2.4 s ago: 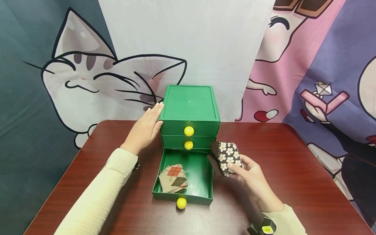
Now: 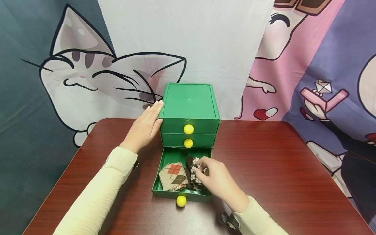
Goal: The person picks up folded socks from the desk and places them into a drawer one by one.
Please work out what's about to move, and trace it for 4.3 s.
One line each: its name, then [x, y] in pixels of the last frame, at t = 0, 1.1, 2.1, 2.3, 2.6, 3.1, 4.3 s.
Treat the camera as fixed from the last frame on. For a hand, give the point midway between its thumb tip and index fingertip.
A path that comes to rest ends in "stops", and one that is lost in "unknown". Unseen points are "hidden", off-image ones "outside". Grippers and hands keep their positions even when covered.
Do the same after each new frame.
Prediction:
dark floral folded socks: [197, 174] [199, 173] [201, 168] [201, 164] [202, 160] [202, 154] hidden
green drawer with yellow knob: [184, 175] [184, 175] [187, 172] [187, 170] [189, 166] [188, 161] [188, 151]
right hand: [196, 170] [179, 218] [180, 201] [182, 196] [185, 187] [184, 174] [183, 156]

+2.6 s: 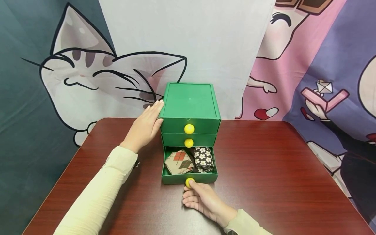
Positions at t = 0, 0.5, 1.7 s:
green drawer with yellow knob: [189, 166] [189, 160] [188, 151]
right hand: [185, 187] [185, 174] [183, 156]

